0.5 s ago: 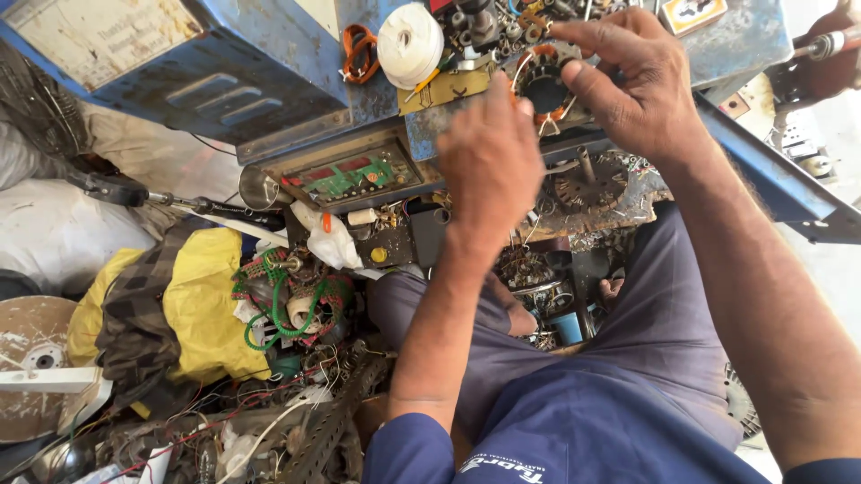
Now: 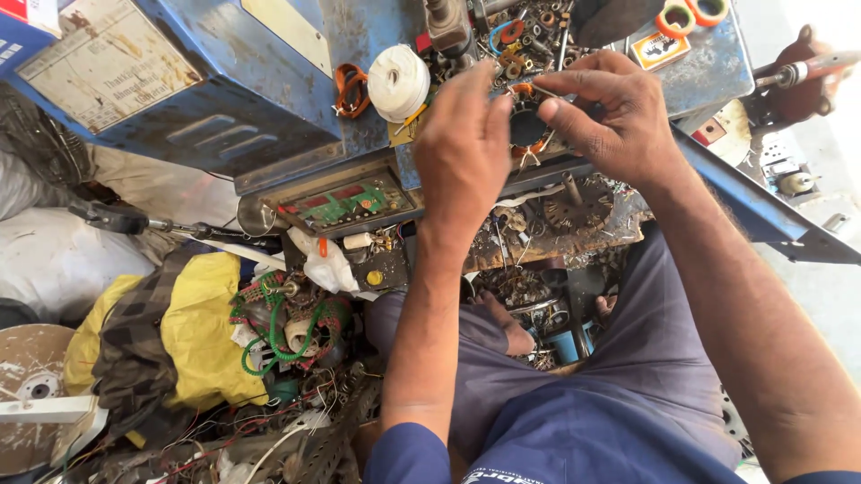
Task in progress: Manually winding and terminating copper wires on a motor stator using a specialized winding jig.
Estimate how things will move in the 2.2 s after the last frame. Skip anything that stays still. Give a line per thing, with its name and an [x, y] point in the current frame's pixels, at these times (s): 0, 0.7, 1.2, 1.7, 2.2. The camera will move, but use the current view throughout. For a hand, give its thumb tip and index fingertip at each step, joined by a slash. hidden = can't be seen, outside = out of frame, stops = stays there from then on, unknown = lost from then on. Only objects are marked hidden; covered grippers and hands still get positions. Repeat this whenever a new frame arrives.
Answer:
white tape roll: [398, 82] [398, 82] [398, 82] [358, 55] [425, 305]
left hand: [504, 97]/[493, 75] [524, 90]/[524, 73] [370, 148]/[336, 114] [393, 89]/[339, 7] [433, 368]/[393, 298]
right hand: [550, 105]/[546, 79] [583, 56]/[565, 58] [580, 64]/[567, 58] [626, 256]/[630, 216] [532, 278]/[523, 278]

